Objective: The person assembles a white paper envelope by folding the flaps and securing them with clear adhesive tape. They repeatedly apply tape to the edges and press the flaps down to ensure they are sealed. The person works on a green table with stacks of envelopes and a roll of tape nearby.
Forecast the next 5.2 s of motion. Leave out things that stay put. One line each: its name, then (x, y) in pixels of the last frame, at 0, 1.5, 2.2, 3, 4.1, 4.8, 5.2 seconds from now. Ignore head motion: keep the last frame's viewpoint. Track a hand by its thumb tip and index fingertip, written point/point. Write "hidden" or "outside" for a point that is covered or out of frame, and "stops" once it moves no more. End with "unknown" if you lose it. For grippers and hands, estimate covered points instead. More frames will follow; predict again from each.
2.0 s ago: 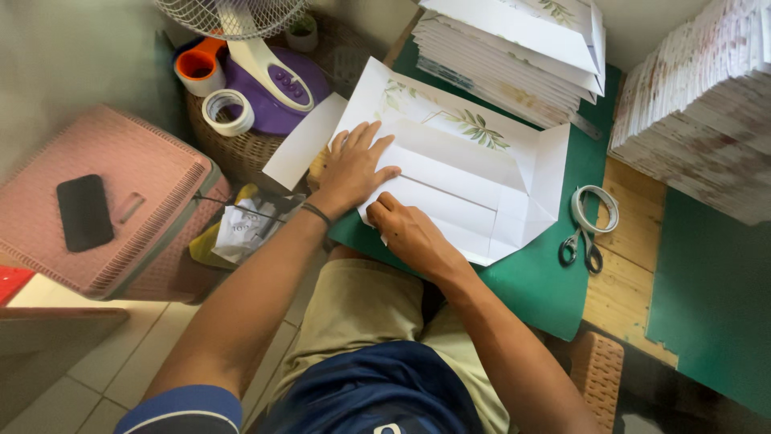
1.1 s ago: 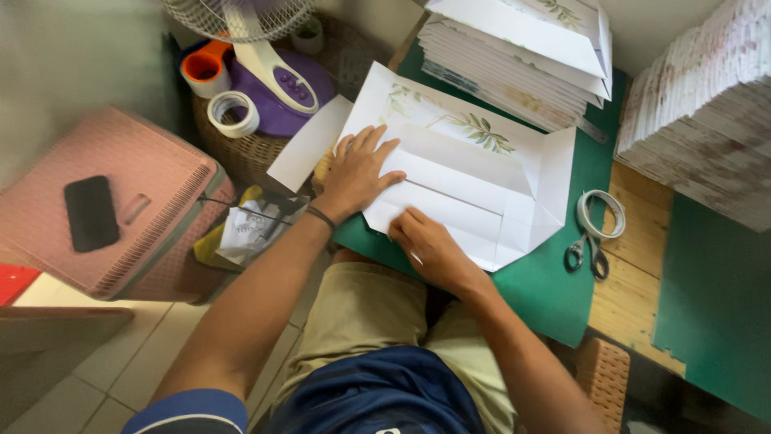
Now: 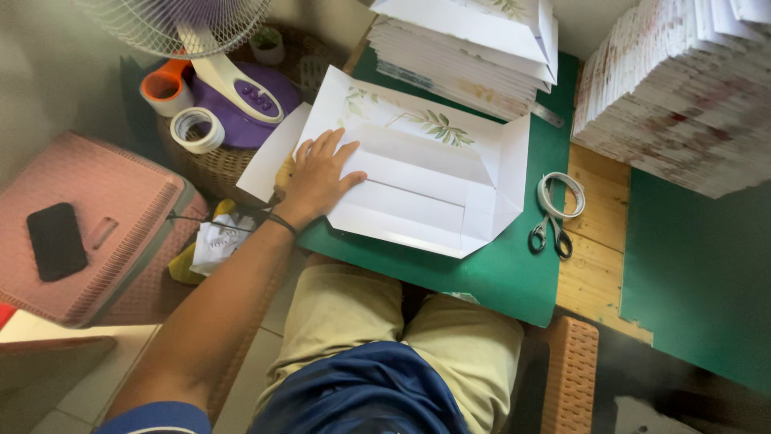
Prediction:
white cardboard strip: (272, 152) (291, 154) (424, 189) (421, 192) (421, 191) (421, 191) (416, 196)
left hand: (364, 178)/(355, 144) (261, 191)/(253, 178) (345, 171)/(344, 155) (344, 191)/(340, 162) (338, 185)/(342, 162) (337, 184)/(341, 159) (382, 198)/(372, 198)
right hand: (679, 342)/(682, 346) (481, 228)/(486, 237) (524, 216)/(526, 182) (488, 227)/(497, 206) (486, 227)/(499, 207) (486, 228)/(499, 206) (479, 233)/(486, 218)

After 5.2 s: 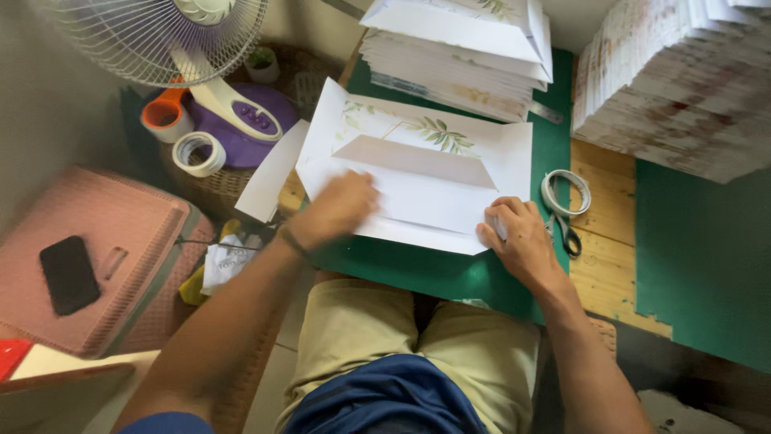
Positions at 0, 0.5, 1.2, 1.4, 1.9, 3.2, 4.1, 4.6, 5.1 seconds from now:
white cardboard strip: (416, 198) (419, 200) (411, 190) (413, 189) (417, 196) (425, 199) (421, 194) (408, 186) (408, 182)
left hand: (383, 201)/(373, 201) (441, 243)/(422, 215) (435, 234)/(409, 220) (392, 206)/(385, 194) (352, 189)/(334, 146) (350, 192)/(349, 155) (361, 211)/(348, 164) (349, 204)/(341, 176) (384, 186)/(360, 142)
right hand: (482, 230)/(489, 215) (479, 215)/(489, 181) (468, 217)/(453, 206) (399, 222)/(388, 205) (365, 196)/(383, 204) (373, 197)/(383, 200) (360, 203)/(378, 203) (463, 229)/(472, 210) (434, 182)/(449, 165)

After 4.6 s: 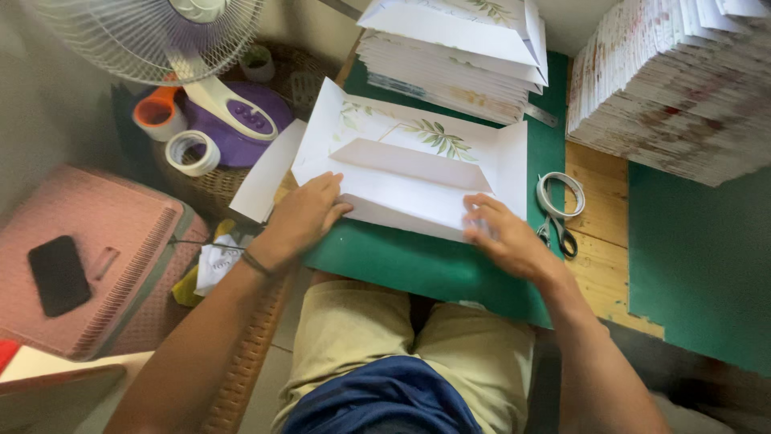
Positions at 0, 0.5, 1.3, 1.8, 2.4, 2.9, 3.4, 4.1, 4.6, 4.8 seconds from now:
white leaf-print paper envelope: (412, 164) (415, 167) (416, 175) (411, 177) stops
left hand: (348, 211)/(340, 182) (383, 193)/(359, 149) (370, 198)/(345, 156) (388, 206)/(359, 173) (378, 192)/(355, 186) stops
right hand: (463, 235)/(471, 217) (433, 189)/(448, 171) (435, 209)/(464, 168) (431, 204)/(444, 178) (435, 203)/(443, 182) (437, 200)/(444, 182) stops

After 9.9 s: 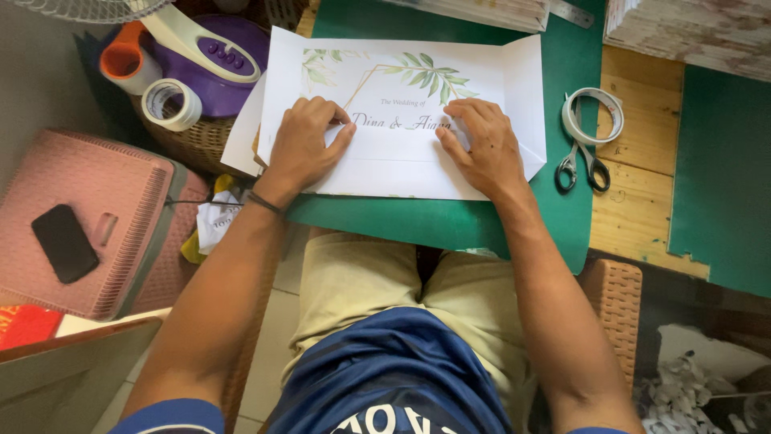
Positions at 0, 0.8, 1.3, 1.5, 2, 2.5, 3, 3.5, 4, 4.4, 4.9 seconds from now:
white leaf-print paper envelope: (401, 117) (400, 123) (541, 131) (751, 183) (744, 224) (744, 224) hidden hidden hidden hidden hidden
white leaf-print paper envelope: outside outside outside outside outside (342, 61) (360, 150) (381, 195) (386, 199) (400, 197) (411, 201)
thin white tape roll: (593, 117) (593, 117) (593, 117) (593, 117) (593, 117) (593, 117) (593, 117) (568, 130) (500, 198) (520, 212) (546, 217)
left hand: (354, 132)/(343, 128) (370, 142)/(341, 117) (388, 165)/(366, 117) (375, 133)/(349, 74) (377, 159)/(366, 125) (378, 153)/(362, 108) (321, 215)/(292, 143) (320, 212)/(329, 169) (357, 183)/(354, 188) (334, 162)/(326, 164) (334, 165)/(315, 140)
right hand: (440, 133)/(448, 113) (431, 101)/(444, 89) (510, 211)/(539, 195) (728, 205)/(769, 208) (495, 40)/outside (392, 224)/(385, 174) (460, 210)/(465, 162) (618, 147)/(604, 147) (528, 197)/(520, 191) (513, 182)/(507, 185) (526, 192)/(508, 186)

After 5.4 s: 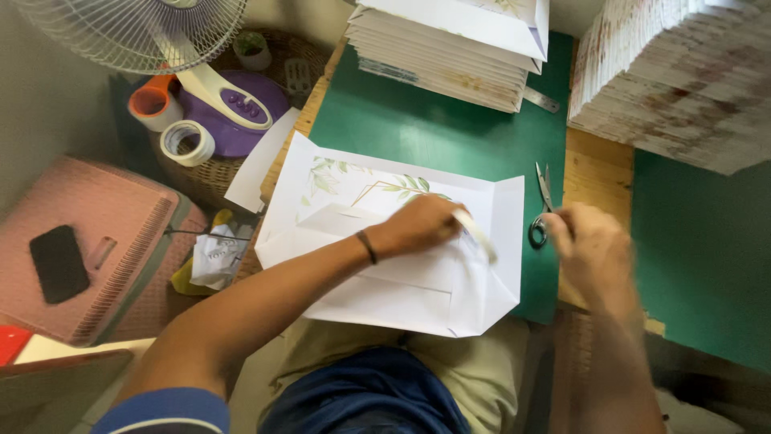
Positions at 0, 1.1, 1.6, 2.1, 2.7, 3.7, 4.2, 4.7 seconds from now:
white leaf-print paper envelope: (392, 239) (348, 227) (352, 223) (374, 171) (383, 156) (391, 158) stops
thin white tape roll: (475, 235) (409, 221) (413, 254) (516, 209) (459, 219) (456, 259) (473, 279) (454, 243)
black-handled scissors: (545, 210) (429, 243) (521, 207) (521, 207) (521, 207) (521, 207) (521, 207) (519, 221)
left hand: (458, 227)/(459, 225) (413, 212)/(412, 209) (416, 243)/(418, 234) (365, 243)/(388, 213) (397, 209)/(401, 216) (319, 222)/(308, 213) (383, 238)/(393, 223) (446, 226)/(432, 240)
right hand: (538, 224)/(543, 221) (450, 269)/(462, 241) (467, 272)/(463, 245) (520, 209)/(522, 205) (465, 224)/(469, 222) (446, 238)/(437, 236) (456, 258)/(446, 247) (532, 240)/(536, 218)

